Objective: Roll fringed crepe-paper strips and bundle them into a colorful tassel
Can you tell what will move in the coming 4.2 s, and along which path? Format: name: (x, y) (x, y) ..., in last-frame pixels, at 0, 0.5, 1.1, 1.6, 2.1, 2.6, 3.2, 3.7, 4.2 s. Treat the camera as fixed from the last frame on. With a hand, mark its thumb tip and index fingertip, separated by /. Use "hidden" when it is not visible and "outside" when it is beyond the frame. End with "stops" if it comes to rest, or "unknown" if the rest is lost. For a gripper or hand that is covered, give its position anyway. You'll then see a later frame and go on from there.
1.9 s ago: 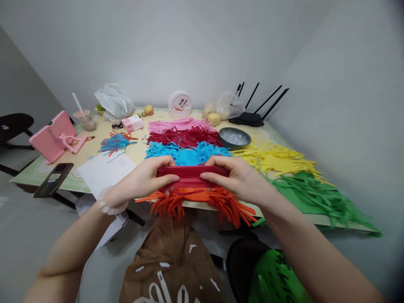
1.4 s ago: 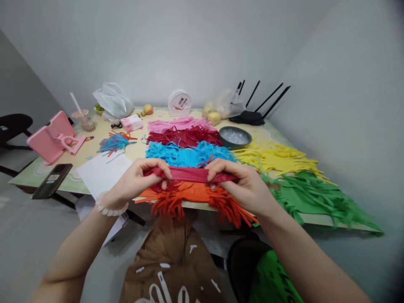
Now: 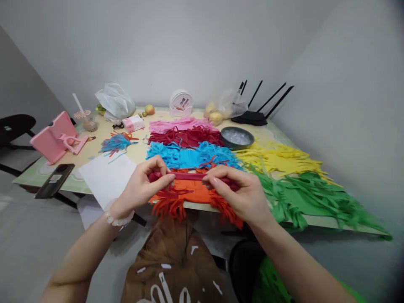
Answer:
dark red fringed paper strip: (189, 177) (188, 176) (190, 177) (194, 188) (192, 185) (189, 180) (173, 177) (185, 191) (181, 194)
left hand: (175, 175)/(164, 179) (175, 176)/(171, 178) (172, 179)/(177, 183) (188, 186)/(192, 192) (187, 185)/(197, 182) (188, 170)/(196, 168) (168, 154)/(171, 160) (187, 162)/(187, 167) (185, 163)/(184, 169)
right hand: (209, 179)/(206, 185) (204, 177)/(205, 180) (207, 178)/(203, 181) (210, 192)/(196, 198) (197, 175)/(191, 186) (199, 172)/(192, 176) (231, 125)/(225, 131) (223, 137)/(225, 136) (224, 125)/(223, 126)

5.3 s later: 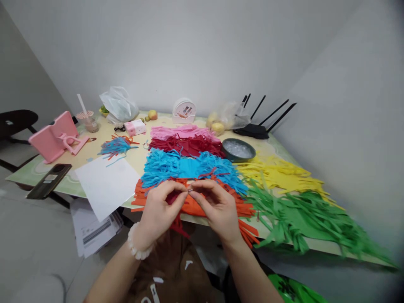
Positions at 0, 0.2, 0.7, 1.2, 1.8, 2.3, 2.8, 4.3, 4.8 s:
dark red fringed paper strip: (177, 215) (176, 222) (179, 223) (180, 212) (87, 172) (107, 151) (115, 151) stops
left hand: (185, 193)/(189, 194) (184, 194)/(192, 191) (187, 193)/(189, 194) (183, 192)/(185, 192) (93, 148)/(95, 148) (135, 143)/(135, 144) (186, 136)/(186, 134) (186, 133)/(184, 131) (179, 113)/(179, 113)
right hand: (191, 192)/(190, 188) (192, 191)/(194, 186) (192, 192)/(193, 190) (185, 187)/(185, 190) (184, 178)/(180, 178) (196, 143)/(195, 146) (188, 137)/(189, 135) (190, 135)/(192, 134) unknown

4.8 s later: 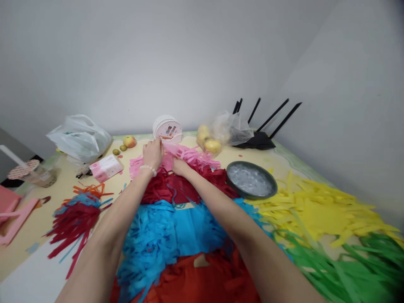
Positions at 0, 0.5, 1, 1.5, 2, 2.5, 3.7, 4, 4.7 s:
pink fringed paper strip: (169, 153) (111, 142) (85, 255) hidden hidden hidden hidden hidden hidden
left hand: (161, 145)/(161, 143) (101, 120)/(95, 116) (112, 257)/(115, 259) outside unknown

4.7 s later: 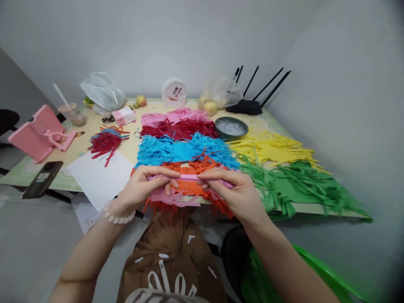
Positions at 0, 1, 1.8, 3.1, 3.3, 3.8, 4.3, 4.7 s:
pink fringed paper strip: (189, 178) (186, 179) (184, 190) (194, 168) (187, 164) (189, 182) (187, 182) (180, 198)
small clear plastic ring: hidden hidden hidden hidden hidden hidden (209, 151) (192, 179)
left hand: (173, 178)/(180, 178) (179, 181)/(181, 180) (180, 190)/(186, 190) (193, 165)/(196, 164) (168, 155)/(173, 157) (186, 164)/(185, 172) (191, 166)/(191, 167) (188, 180)/(189, 181)
right hand: (206, 180)/(199, 180) (198, 181)/(194, 179) (200, 192)/(185, 199) (194, 166)/(195, 168) (208, 134)/(202, 137) (218, 124)/(220, 125) (206, 153)/(209, 153) (191, 180)/(193, 177)

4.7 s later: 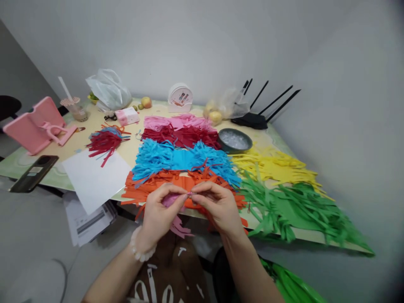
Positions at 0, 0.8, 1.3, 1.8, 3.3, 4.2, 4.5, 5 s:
pink fringed paper strip: (175, 214) (177, 224) (178, 216) (85, 169) hidden hidden hidden (102, 145)
yellow fringed paper strip: hidden hidden hidden hidden (291, 157) (292, 158) (282, 152) (240, 112)
left hand: (186, 195)/(187, 196) (185, 202)/(185, 196) (184, 198)/(182, 202) (82, 140)/(82, 141) (283, 167)/(279, 161) (285, 161)/(279, 156) (290, 144)/(288, 142) (233, 90)/(228, 94)
right hand: (190, 196)/(192, 193) (187, 201)/(187, 202) (187, 188)/(187, 194) (198, 192)/(193, 188) (293, 169)/(295, 167) (300, 165)/(301, 163) (272, 162)/(275, 158) (273, 160)/(276, 159)

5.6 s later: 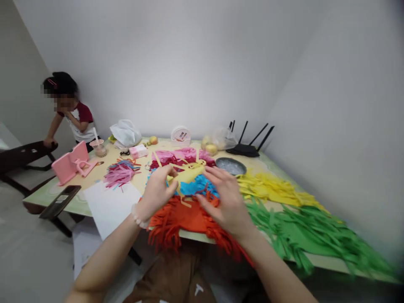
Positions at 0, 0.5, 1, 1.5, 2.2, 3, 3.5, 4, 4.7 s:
yellow fringed paper strip: (186, 175) (179, 212) (183, 218) (191, 216) (194, 220) (194, 221) (194, 222) (196, 220) (193, 218)
left hand: (174, 182)/(178, 180) (158, 210)/(164, 212) (164, 210)/(174, 205) (178, 230)/(191, 197) (184, 222)/(176, 222) (183, 212)/(178, 218) (185, 217)/(183, 216) (187, 214)/(179, 217) (182, 218)/(173, 220)
right hand: (202, 192)/(202, 174) (200, 215)/(188, 209) (216, 218)/(204, 220) (227, 217)/(204, 229) (205, 220)/(202, 216) (207, 220)/(209, 224) (205, 221)/(214, 229) (209, 221)/(211, 222) (215, 229)/(208, 231)

